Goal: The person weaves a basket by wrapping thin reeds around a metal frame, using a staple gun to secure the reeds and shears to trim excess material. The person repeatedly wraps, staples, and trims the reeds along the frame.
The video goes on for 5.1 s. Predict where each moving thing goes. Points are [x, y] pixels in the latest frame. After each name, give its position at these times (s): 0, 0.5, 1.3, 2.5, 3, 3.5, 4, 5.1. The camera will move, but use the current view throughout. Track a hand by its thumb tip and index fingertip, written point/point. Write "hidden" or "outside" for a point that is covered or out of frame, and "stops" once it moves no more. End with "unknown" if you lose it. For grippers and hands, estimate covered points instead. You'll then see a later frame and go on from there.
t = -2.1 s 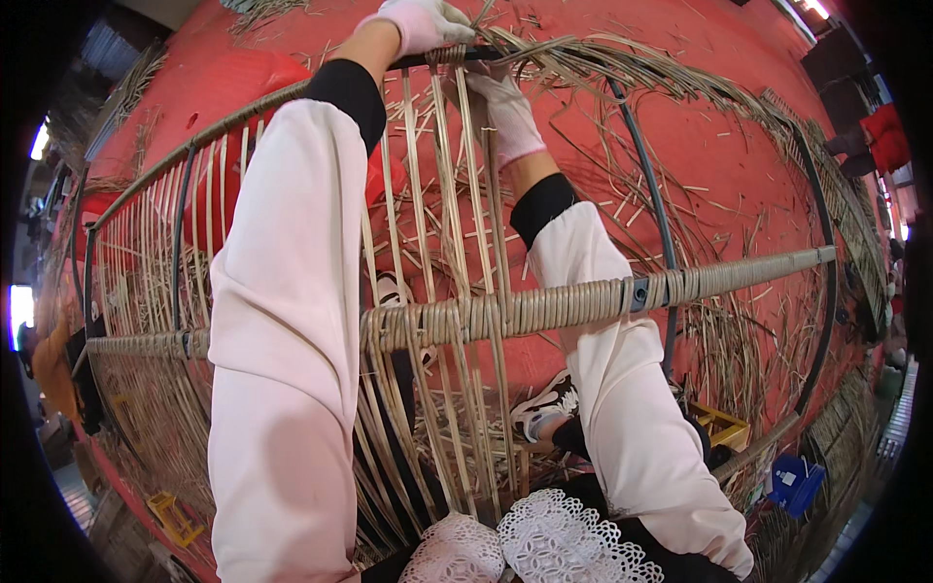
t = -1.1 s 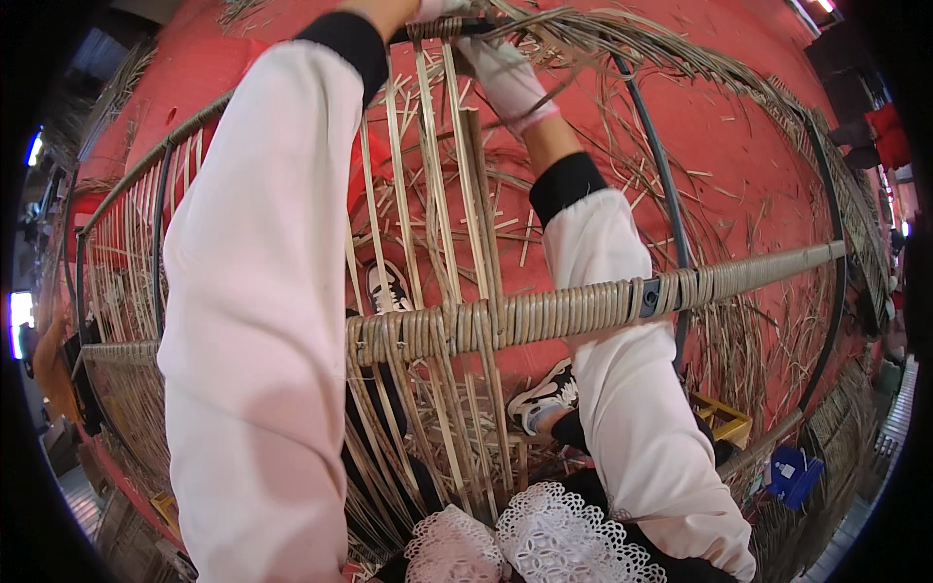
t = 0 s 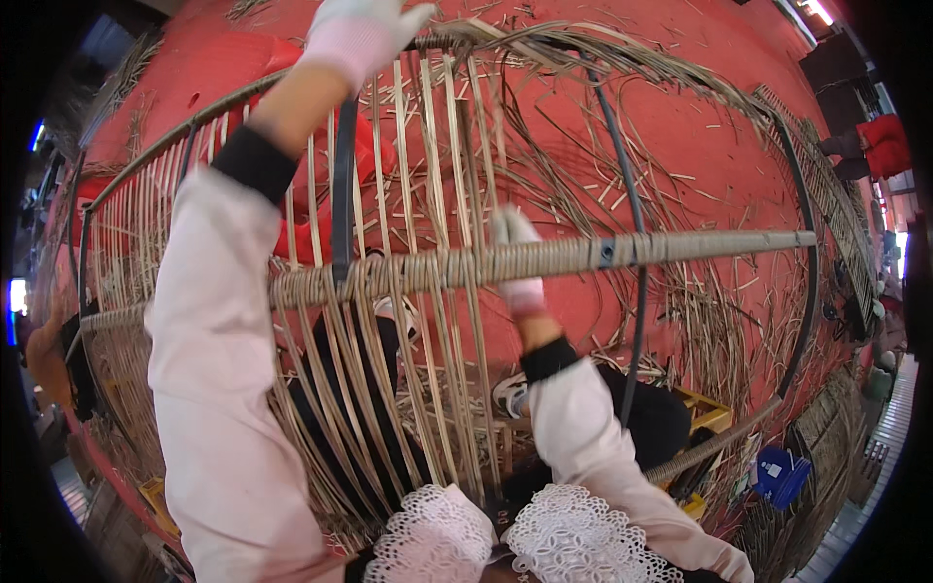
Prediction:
metal basket frame with woven reeds: [459, 267] [450, 358] [482, 391] [495, 270] [498, 262] [494, 262] [497, 266] [492, 245]
black pneumatic staple gun: hidden [700, 475] [700, 475] [700, 475] [700, 475] [715, 473] [680, 427] [741, 458]
thin tan reed strand: [493, 168] [505, 397] [515, 462] [511, 371] [512, 388] [513, 398] [516, 402] [508, 383]
left hand: [431, 11]/[432, 1] [502, 527]/[514, 525] [522, 526]/[533, 537] [514, 268]/[502, 228] [527, 228]/[515, 211] [526, 218]/[517, 198] [532, 225]/[516, 218] [489, 197]/[495, 185]
right hand: [492, 214]/[490, 218] [514, 455]/[514, 446] [518, 522]/[510, 510] [504, 273]/[501, 265] [738, 436]/[744, 425] [713, 467]/[713, 467] [690, 398]/[698, 410] [726, 465]/[733, 460]

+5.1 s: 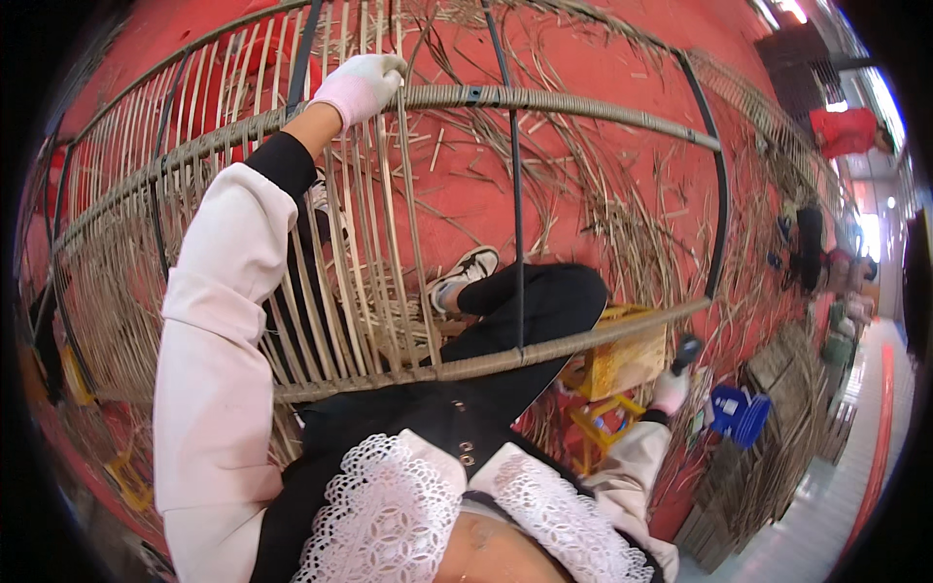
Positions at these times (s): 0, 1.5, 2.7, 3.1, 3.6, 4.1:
metal basket frame with woven reeds: [394, 98] [381, 177] [389, 161] [384, 160] [397, 195] [379, 165]
thin tan reed strand: hidden outside [426, 41] [417, 0] [419, 30] [418, 42]
left hand: [395, 71]/[402, 71] outside outside outside outside outside
right hand: [668, 369]/[675, 365] [397, 12]/[400, 11] [447, 181]/[445, 170] [418, 7]/[405, 11] [414, 2]/outside [420, 20]/[419, 20]

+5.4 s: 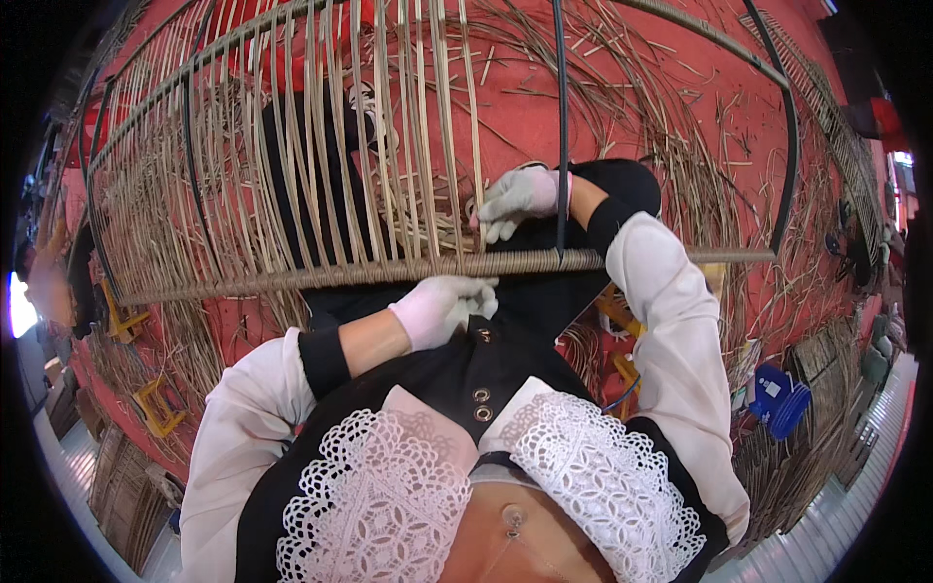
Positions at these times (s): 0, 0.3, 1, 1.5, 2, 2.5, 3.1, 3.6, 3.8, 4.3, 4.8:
metal basket frame with woven reeds: [430, 7] [430, 7] outside outside outside outside outside outside outside outside outside
black pneumatic staple gun: hidden hidden hidden hidden [701, 259] [694, 275] [779, 291] outside outside outside [774, 297]
thin tan reed strand: [475, 146] [476, 141] [472, 98] [474, 92] [471, 88] [471, 93] [472, 109] [479, 100] [478, 99] [479, 99] [470, 96]
left hand: [478, 283]/[490, 291] [488, 270]/[496, 282] outside outside outside outside outside outside outside outside outside
right hand: [483, 212]/[476, 226] [480, 209]/[472, 221] outside outside [467, 0]/[470, 13] [725, 257]/[732, 260] [774, 311]/[767, 307] outside outside outside [765, 305]/[761, 311]

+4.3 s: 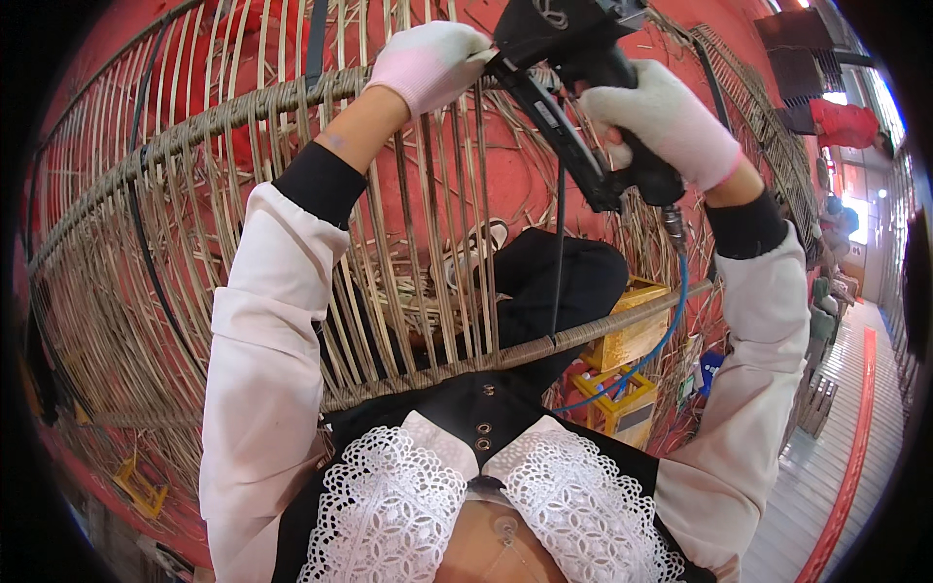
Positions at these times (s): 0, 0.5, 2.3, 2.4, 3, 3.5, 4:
metal basket frame with woven reeds: [430, 73] [425, 64] [393, 174] [394, 173] [396, 153] [403, 189] [422, 77]
black pneumatic staple gun: [580, 85] [718, 340] hidden hidden hidden hidden [679, 330]
thin tan reed strand: [485, 219] [476, 214] [473, 110] [473, 110] [473, 110] [473, 110] hidden
thin tan reed strand: hidden hidden outside outside [471, 3] outside [483, 186]
left hand: [485, 55]/[465, 61] [467, 29]/[457, 32] outside outside outside outside [495, 367]/[494, 365]
right hand: [591, 106]/[618, 137] [709, 340]/[706, 343] outside outside [459, 117]/[461, 118] outside [504, 293]/[503, 298]

